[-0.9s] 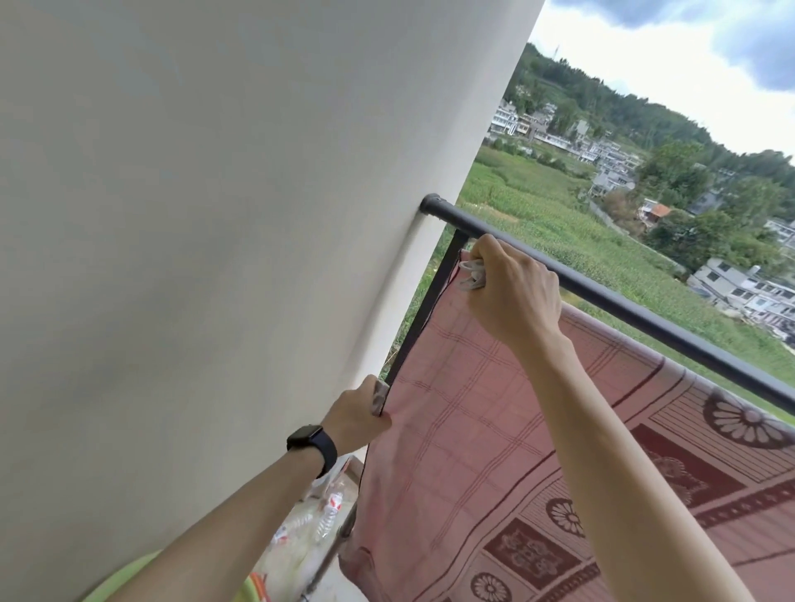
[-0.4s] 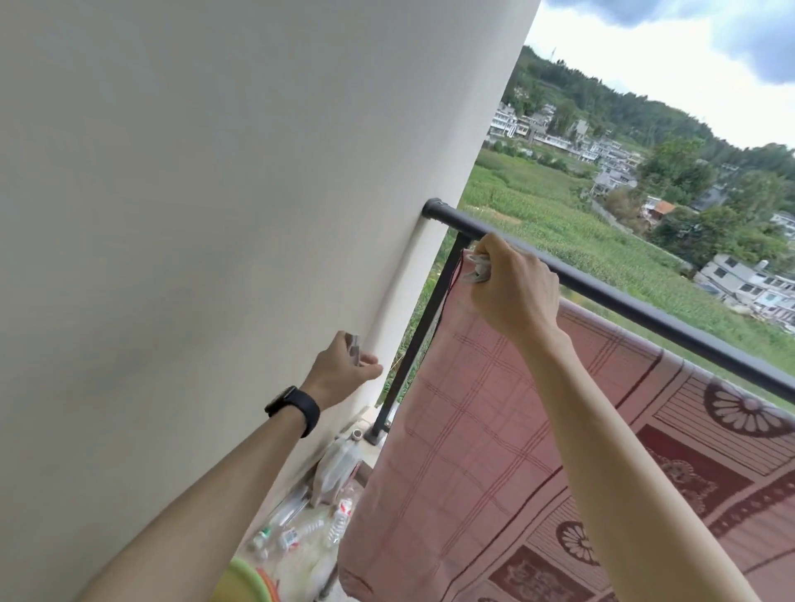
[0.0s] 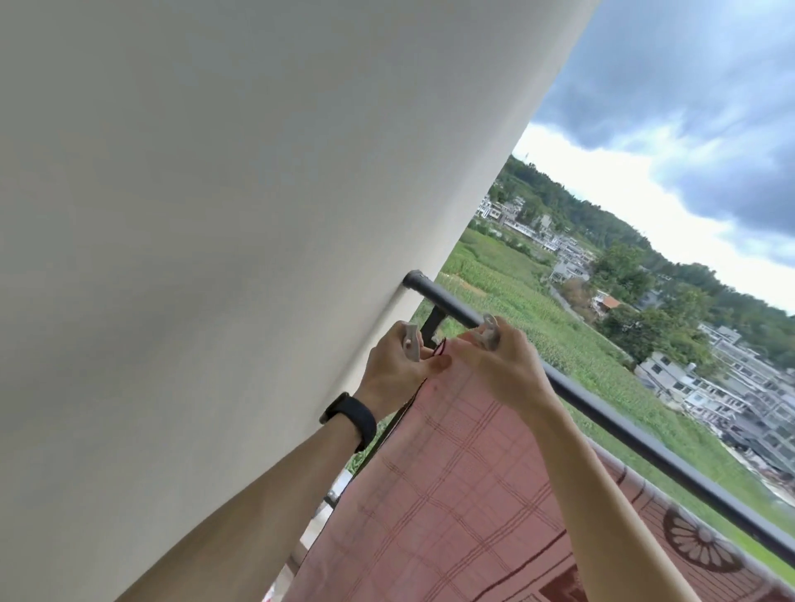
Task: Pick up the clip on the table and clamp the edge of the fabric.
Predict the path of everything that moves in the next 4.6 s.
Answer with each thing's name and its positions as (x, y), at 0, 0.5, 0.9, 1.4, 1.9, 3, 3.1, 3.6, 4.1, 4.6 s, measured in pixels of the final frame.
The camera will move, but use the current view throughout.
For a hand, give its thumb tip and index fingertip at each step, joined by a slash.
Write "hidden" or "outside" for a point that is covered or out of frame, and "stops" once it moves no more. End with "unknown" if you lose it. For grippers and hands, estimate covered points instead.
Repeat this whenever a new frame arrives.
gray plastic clip: (489, 334) (482, 324) (444, 315) (456, 351) (488, 357) stops
gray plastic clip: (411, 341) (409, 346) (411, 345) (410, 351) (366, 493) (340, 497) (349, 488) (397, 472) (374, 499) (376, 496)
pink patterned fabric sheet: (484, 509) (483, 479) (472, 479) (486, 479) (513, 498) (478, 513) (483, 510) (512, 526) (504, 530) (510, 524)
left hand: (453, 361)/(419, 352) (444, 356)/(415, 354) (443, 356)/(415, 352) (448, 357)/(418, 358) (367, 480)/(375, 481) (342, 510)/(339, 508) (364, 503)/(357, 497) (409, 494)/(399, 486) (392, 510)/(385, 510) (386, 506)/(370, 499)
right hand: (449, 336)/(471, 346) (471, 291)/(467, 310) (431, 295)/(424, 298) (429, 340)/(432, 321) (376, 513)/(377, 512) (386, 515)/(391, 493) (392, 516)/(395, 496) (408, 505)/(415, 511) (400, 502)/(393, 513) (406, 503)/(406, 485)

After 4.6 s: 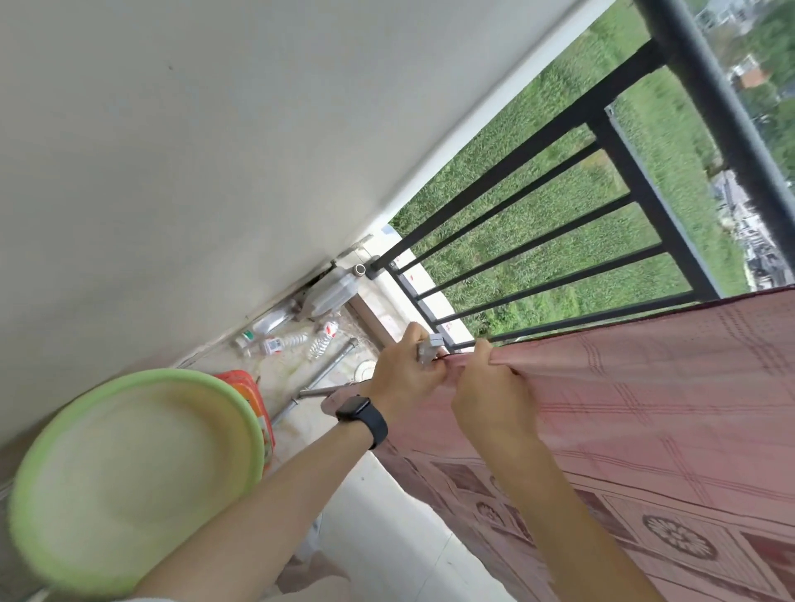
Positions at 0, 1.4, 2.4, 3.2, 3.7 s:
gray plastic clip: (429, 349) (382, 349) (396, 380) (411, 358) hidden
pink patterned fabric sheet: (634, 447) (593, 463) (594, 461) (637, 430) (756, 572)
left hand: (442, 362)/(421, 354) (405, 367)/(386, 351) (384, 383)/(375, 364) (393, 363)/(409, 338) (519, 475)/(536, 423)
right hand: (475, 375)/(479, 346) (435, 384)/(432, 381) (435, 388)/(430, 381) (443, 400)/(422, 374) (622, 538)/(603, 491)

